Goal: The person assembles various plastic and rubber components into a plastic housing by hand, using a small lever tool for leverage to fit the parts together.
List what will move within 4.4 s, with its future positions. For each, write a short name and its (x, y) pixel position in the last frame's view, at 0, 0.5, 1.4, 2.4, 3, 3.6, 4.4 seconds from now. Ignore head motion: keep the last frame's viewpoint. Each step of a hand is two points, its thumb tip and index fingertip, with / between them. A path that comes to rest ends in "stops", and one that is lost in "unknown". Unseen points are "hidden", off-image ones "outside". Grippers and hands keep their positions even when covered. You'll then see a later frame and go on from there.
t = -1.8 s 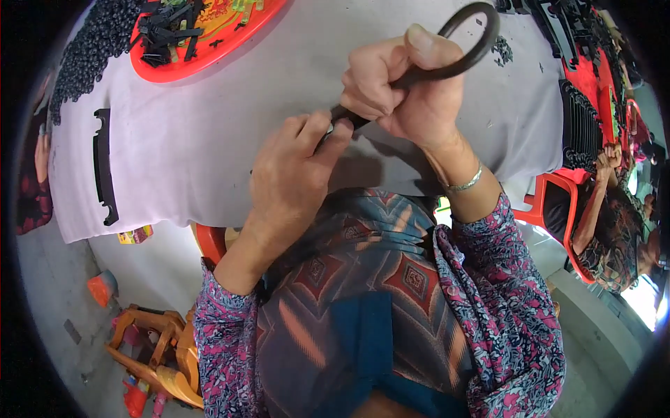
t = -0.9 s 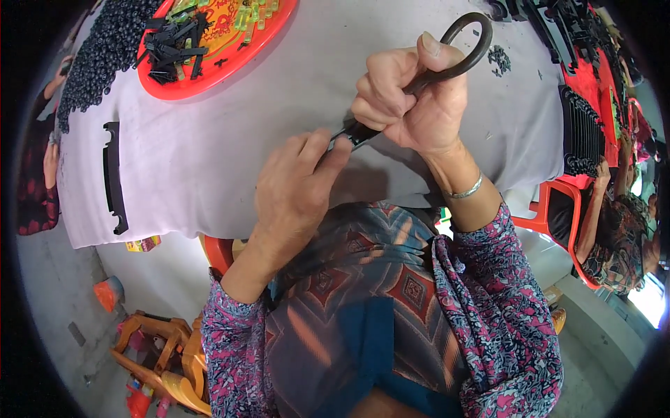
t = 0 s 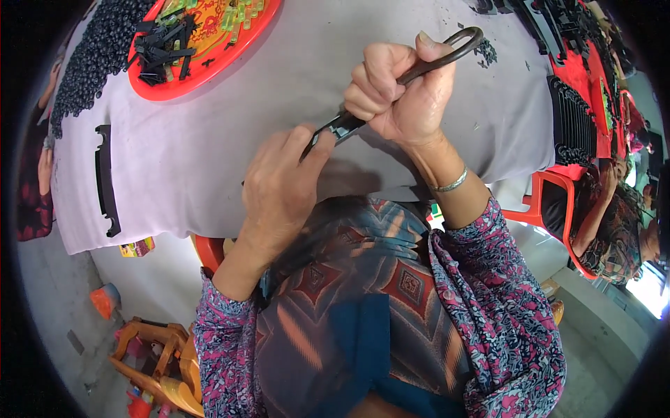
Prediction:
metal lever tool with loop handle: (415, 71) (423, 70) (426, 72) (438, 61) (449, 60) (424, 84) (409, 91)
long black plastic housing: (328, 133) (325, 138) (320, 147) (315, 140) (339, 142) (309, 151) (321, 146)
left hand: (316, 155)/(325, 136) (312, 156)/(319, 140) (304, 167)/(308, 133) (344, 170)/(276, 97) (338, 167)/(302, 91) (280, 172)/(293, 109) (310, 173)/(317, 154)
right hand: (428, 28)/(399, 89) (446, 26)/(417, 84) (465, 22)/(439, 73) (476, 18)/(453, 61) (489, 22)/(463, 60) (451, 31)/(427, 97) (427, 40)/(405, 109)

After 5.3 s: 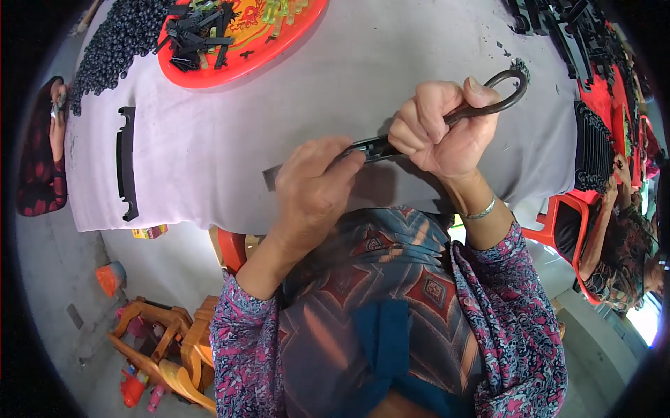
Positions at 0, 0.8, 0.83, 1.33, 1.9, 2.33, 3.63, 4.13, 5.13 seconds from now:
metal lever tool with loop handle: (452, 117) (445, 118) (442, 121) (456, 112) (454, 115) (449, 111) (410, 126) (402, 119) (357, 179)
long black plastic housing: (357, 153) (360, 151) (360, 152) (359, 151) (357, 152) (355, 150) (345, 148) (343, 144) (345, 160)
left hand: (348, 165)/(356, 155) (347, 166)/(354, 154) (347, 165)/(354, 154) (347, 164)/(357, 154) (347, 164)/(356, 154) (346, 163)/(352, 152) (327, 165)/(322, 144) (336, 160)/(324, 141) (329, 181)/(324, 103)
right hand: (479, 70)/(443, 133) (476, 74)/(442, 131) (473, 74)/(439, 133) (481, 71)/(450, 127) (479, 73)/(445, 131) (474, 69)/(440, 129) (391, 141)/(383, 144) (388, 147)/(368, 135) (355, 187)/(351, 178)

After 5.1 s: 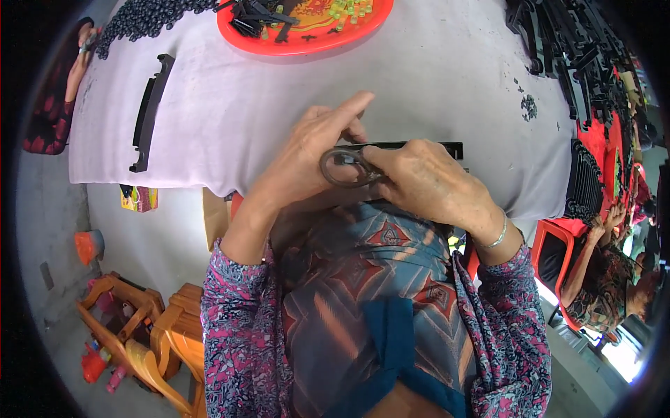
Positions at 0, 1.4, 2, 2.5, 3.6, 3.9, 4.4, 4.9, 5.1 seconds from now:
metal lever tool with loop handle: (379, 176) (472, 128) (459, 127) (445, 119) (449, 101) stops
long black plastic housing: (382, 149) (194, 107) (166, 103) (161, 110) stops
long black plastic housing: hidden hidden hidden (549, 37) (530, 32) (500, 29) (380, 113) (406, 115) (403, 98)
left hand: (359, 169)/(373, 96) (190, 146)/(170, 135) (165, 133)/(148, 129) (152, 136)/(125, 137) (290, 106)/(282, 87) (289, 109)/(281, 91) (337, 122)/(315, 67) (359, 139)/(329, 96) (357, 141)/(314, 87)
right hand: (384, 177)/(380, 169) (450, 118)/(445, 127) (438, 125)/(436, 132) (432, 118)/(432, 118) (517, 55)/(529, 61) (497, 66)/(498, 74) (422, 150)/(421, 138) (394, 154)/(406, 148) (356, 169)/(376, 132)

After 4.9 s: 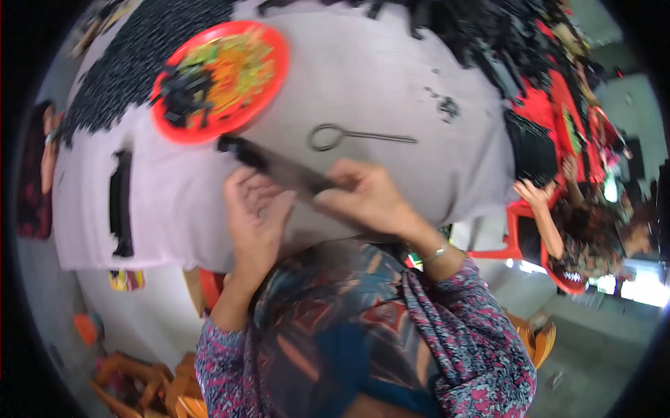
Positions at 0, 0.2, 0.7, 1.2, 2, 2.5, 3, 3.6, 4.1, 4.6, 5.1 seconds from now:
long black plastic housing: (293, 176) (283, 164) (311, 157) (308, 168) (300, 179) (283, 182) (270, 188) (269, 187) (264, 193) stops
small green level vial: hidden hidden hidden hidden hidden hidden hidden (260, 71) (305, 160) (298, 178) (292, 179)
left hand: (285, 196)/(251, 166) (283, 199)/(237, 161) (264, 195)/(261, 161) (265, 195)/(260, 167) (276, 199)/(271, 172) (278, 199)/(273, 172) (281, 201)/(277, 174) (280, 197)/(277, 170) (279, 202)/(279, 175) stops
right hand: (319, 200)/(332, 191) (289, 223)/(299, 185) (288, 237)/(295, 220) (290, 231)/(295, 220) (298, 226)/(303, 218) (304, 226)/(309, 220) (285, 83)/(285, 73) (258, 79)/(267, 67) (317, 155)/(311, 151) (321, 180)/(308, 172) (307, 170)/(297, 165)

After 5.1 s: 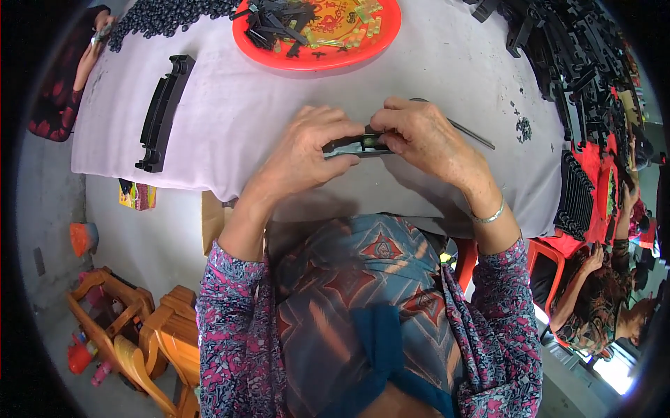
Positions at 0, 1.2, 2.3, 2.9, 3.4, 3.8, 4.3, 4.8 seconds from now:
metal lever tool with loop handle: (452, 122) (445, 115) (487, 123) (429, 129) (443, 124) (427, 119) (429, 121) (442, 117)
right hand: (389, 137)/(381, 129) (433, 118)/(442, 107) (521, 72)/(494, 113) (449, 66)/(432, 125) (463, 64)/(438, 119) (428, 74)/(420, 117) (443, 83)/(430, 118) (463, 81)/(441, 115)

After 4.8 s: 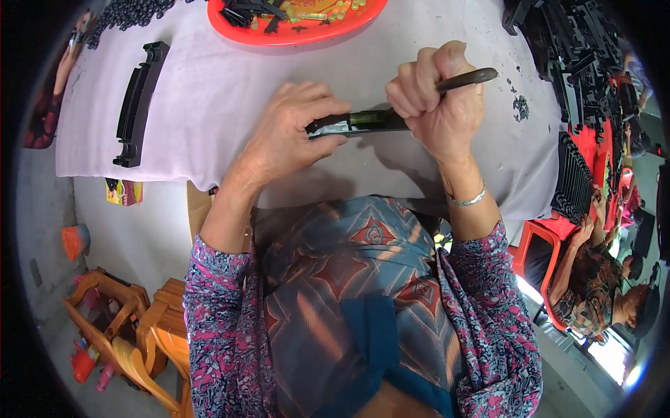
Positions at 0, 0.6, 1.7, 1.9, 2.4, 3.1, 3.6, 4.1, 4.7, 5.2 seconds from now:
metal lever tool with loop handle: (438, 88) (489, 68) hidden hidden hidden (445, 90) stops
long black plastic housing: (362, 122) (364, 119) (370, 125) (371, 125) (370, 121) (370, 121) (370, 121) (370, 121) (367, 115) (376, 145)
small green level vial: (364, 119) (365, 116) (368, 121) (369, 121) (362, 121) hidden hidden hidden (364, 112) (375, 145)
small flat black strip: hidden hidden hidden hidden (328, 45) (366, 113) (381, 115) (379, 115) (420, 95) (392, 139)
left hand: (336, 139)/(345, 111) (337, 137)/(345, 109) (348, 145)/(351, 114) (350, 144)/(353, 115) (333, 109)/(317, 72) (354, 118)/(354, 107) (373, 132)/(372, 125) (370, 135)/(370, 131) (348, 134)/(343, 91) (355, 160)/(355, 135)
right hand: (461, 49)/(436, 86) (516, 29)/(488, 63) (296, 13)/(300, 8) (282, 16)/(292, 10) (334, 50)/(335, 43) (365, 123)/(372, 110) (393, 115)/(388, 114) (389, 120)/(389, 128) (436, 95)/(437, 119) (405, 138)/(415, 160)

